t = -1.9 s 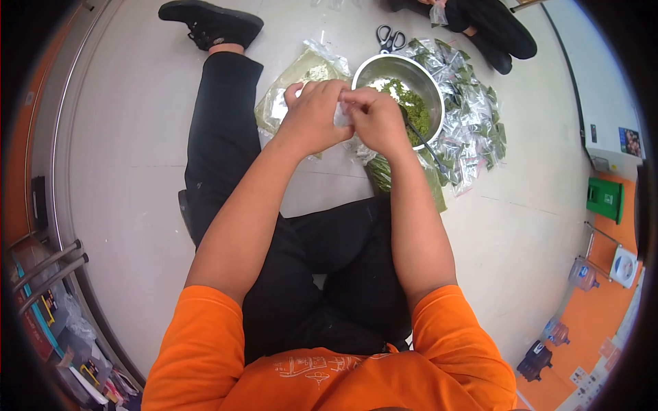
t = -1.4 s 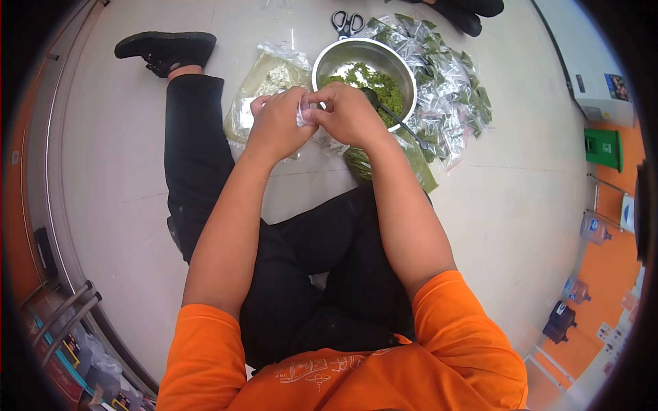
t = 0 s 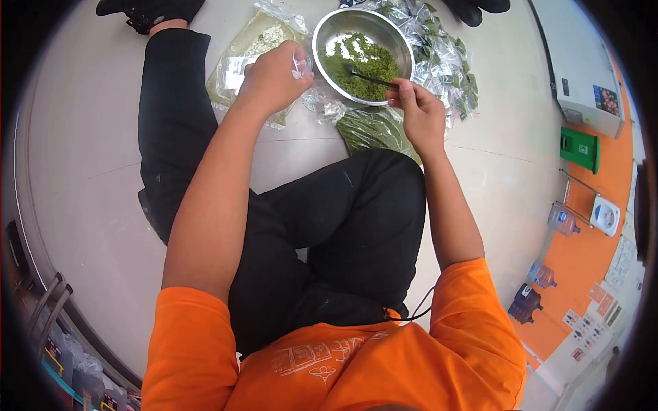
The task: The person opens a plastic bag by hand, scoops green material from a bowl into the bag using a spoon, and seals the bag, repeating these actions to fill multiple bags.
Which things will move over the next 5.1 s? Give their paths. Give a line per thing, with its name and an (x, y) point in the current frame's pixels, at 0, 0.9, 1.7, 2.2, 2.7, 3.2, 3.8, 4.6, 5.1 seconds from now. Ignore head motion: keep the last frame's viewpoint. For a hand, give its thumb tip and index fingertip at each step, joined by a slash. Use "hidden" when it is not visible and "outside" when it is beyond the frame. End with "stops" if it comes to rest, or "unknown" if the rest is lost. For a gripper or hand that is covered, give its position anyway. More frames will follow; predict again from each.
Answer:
black long-handled spoon: (374, 79) (432, 68) (447, 74) (451, 70) (434, 83) (391, 82) stops
small clear plastic bag: (300, 68) (358, 48) (389, 40) (389, 43) (383, 46) (294, 12) stops
small clear plastic bag: hidden hidden hidden hidden hidden hidden hidden (277, 79) (297, 53)
left hand: (308, 77)/(296, 61) (377, 63)/(361, 46) (413, 56)/(393, 39) (411, 57)/(393, 40) (409, 51)/(394, 38) (305, 10)/outside (249, 74)/(242, 73) (280, 57)/(274, 62) (289, 60)/(284, 60)
right hand: (403, 82)/(393, 83) (479, 101)/(461, 94) (476, 107)/(471, 96) (486, 108)/(477, 96) (468, 109)/(454, 101) (421, 104)/(412, 101) (389, 48)/(399, 36) (281, 75)/(277, 70) (306, 64)/(304, 67)

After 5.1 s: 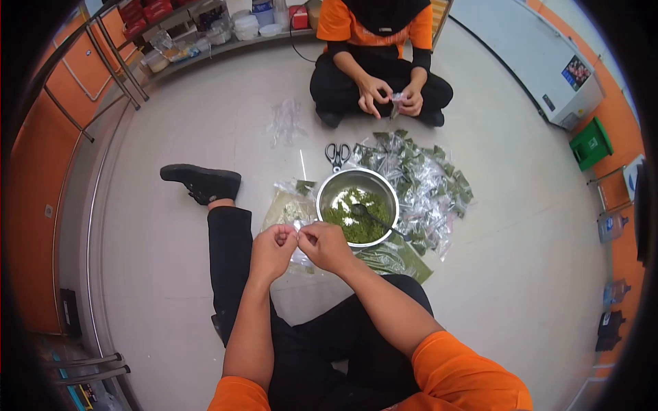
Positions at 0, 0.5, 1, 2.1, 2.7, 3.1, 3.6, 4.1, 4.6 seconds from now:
black long-handled spoon: (379, 221) (379, 221) (379, 221) (379, 221) (379, 221) (379, 221) (374, 216) (363, 226) (380, 214)
small clear plastic bag: (298, 230) (300, 236) (293, 231) (301, 240) (318, 250) (317, 247) (299, 231) stops
left hand: (295, 235)/(294, 235) (295, 236)/(287, 232) (292, 228)/(283, 222) (306, 248)/(302, 222) (328, 261)/(315, 242) (326, 255)/(315, 243) (309, 235)/(297, 230) stops
right hand: (303, 237)/(303, 239) (311, 230)/(310, 217) (302, 229)/(302, 221) (305, 231)/(308, 227) (318, 243)/(323, 240) (371, 227)/(382, 211) (398, 223)/(401, 223) (381, 228)/(381, 223) (392, 215)/(392, 213)

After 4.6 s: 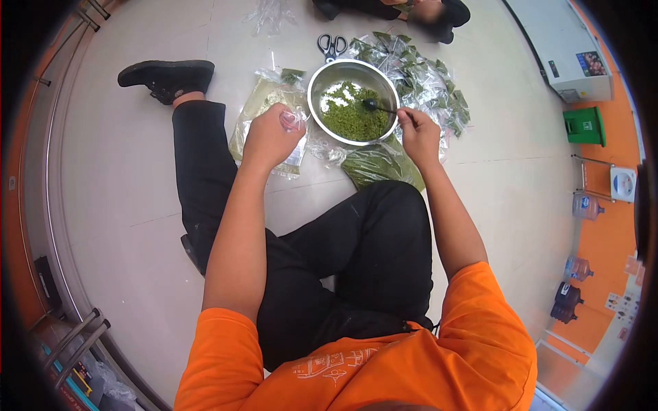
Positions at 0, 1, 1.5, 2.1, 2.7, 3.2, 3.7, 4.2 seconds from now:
black long-handled spoon: (388, 110) (374, 119) (399, 102) (418, 105) (412, 103) (412, 100) (413, 102) (391, 115)
small clear plastic bag: (290, 119) (294, 122) (345, 84) (353, 86) (358, 89) (358, 87) (351, 87) (352, 86)
left hand: (303, 126)/(288, 120) (310, 128)/(295, 121) (359, 91)/(346, 81) (359, 96)/(353, 85) (370, 100)/(355, 85) (373, 99)/(356, 83) (368, 90)/(353, 79) (362, 89)/(349, 77)
right hand: (401, 114)/(401, 112) (405, 118)/(394, 121) (433, 121)/(421, 118) (444, 115)/(430, 114) (428, 114)/(425, 110) (434, 114)/(428, 110) (439, 115)/(432, 113) (410, 123)/(406, 119)

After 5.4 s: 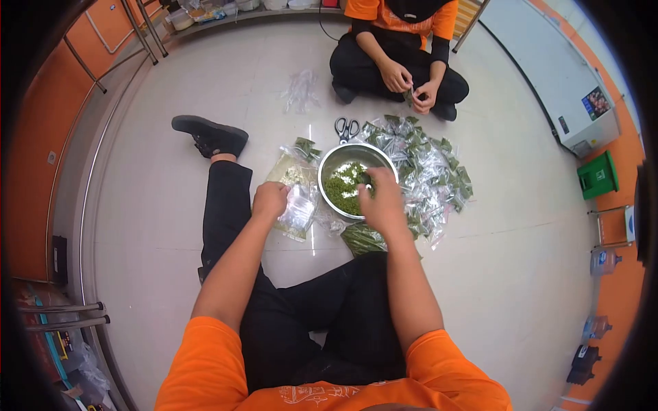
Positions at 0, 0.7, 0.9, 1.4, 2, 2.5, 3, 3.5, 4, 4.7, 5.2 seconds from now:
small clear plastic bag: hidden (291, 200) (291, 200) (294, 195) (297, 196) (295, 198) (299, 196) (300, 194) (298, 194) (303, 190) (299, 196)
left hand: (287, 189)/(284, 190) (287, 187)/(280, 178) (288, 184)/(280, 175) (293, 188)/(290, 185) (292, 187)/(290, 188) (292, 187)/(291, 186) (292, 188)/(289, 188) (295, 188)/(291, 185) (295, 188)/(294, 184) (300, 194)/(296, 185) (302, 204)/(304, 177)
right hand: (361, 188)/(369, 171) (292, 200)/(293, 192) (292, 199)/(290, 194) (293, 193)/(297, 192) (296, 190)/(299, 192) (296, 194)/(302, 195) (305, 191)/(310, 193) (304, 189)/(306, 186) (301, 190)/(303, 189) (304, 192)/(304, 182) (306, 192)/(312, 184)

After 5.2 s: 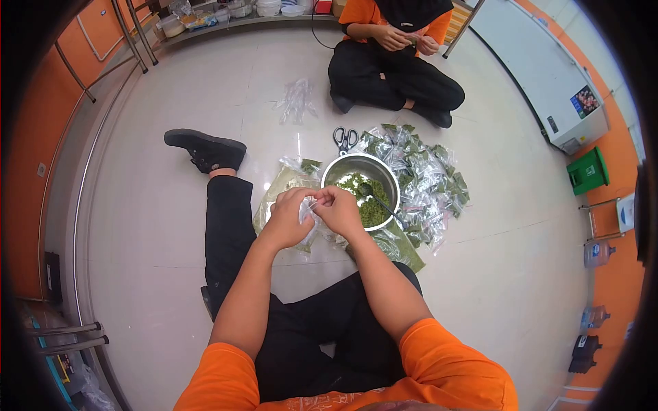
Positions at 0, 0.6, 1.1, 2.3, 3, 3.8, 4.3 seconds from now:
black long-handled spoon: (383, 204) (383, 204) (383, 204) (354, 195) (376, 199) (361, 211) (393, 197)
small clear plastic bag: (306, 211) (318, 216) (317, 216) (334, 232) (333, 227) (330, 226) (337, 198)
left hand: (310, 219)/(311, 192) (322, 229)/(317, 210) (322, 225)/(315, 210) (335, 240)/(332, 224) (332, 235)/(330, 219) (331, 234)/(328, 215) (349, 207)/(339, 195)
right hand: (313, 206)/(318, 198) (321, 221)/(325, 213) (392, 218)/(405, 211) (364, 198)/(362, 195) (392, 199)/(388, 197) (374, 206)/(369, 209) (426, 204)/(415, 204)

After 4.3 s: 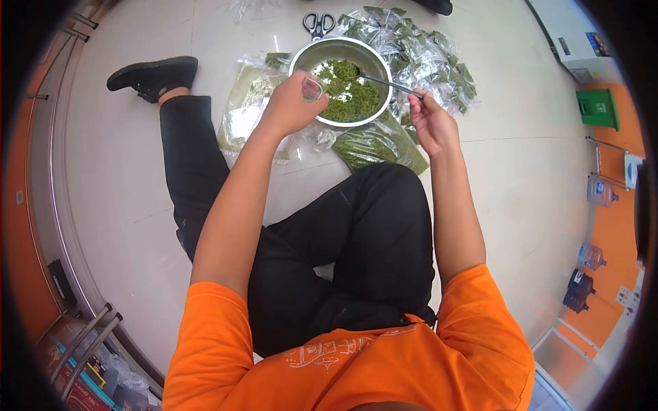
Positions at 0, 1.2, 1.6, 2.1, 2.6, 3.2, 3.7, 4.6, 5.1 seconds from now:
black long-handled spoon: (386, 83) (417, 70) (398, 91) (383, 98) (381, 97) (376, 102) stops
small clear plastic bag: (311, 90) (346, 67) (338, 74) (341, 75) (282, 45) (261, 53) stops
left hand: (327, 98)/(312, 86) (373, 70)/(353, 58) (357, 76)/(341, 66) (360, 80)/(339, 68) (299, 30)/(272, 26) (256, 126)/(248, 119) (241, 113)/(243, 115) (262, 100)/(260, 101) (259, 101)/(259, 99)
right hand: (429, 93)/(415, 92) (452, 93)/(440, 86) (421, 105)/(414, 100) (407, 110)/(401, 106) (407, 114)/(402, 109) (402, 107)/(417, 91) (289, 111)/(296, 91) (259, 119)/(263, 106) (266, 109)/(266, 113)

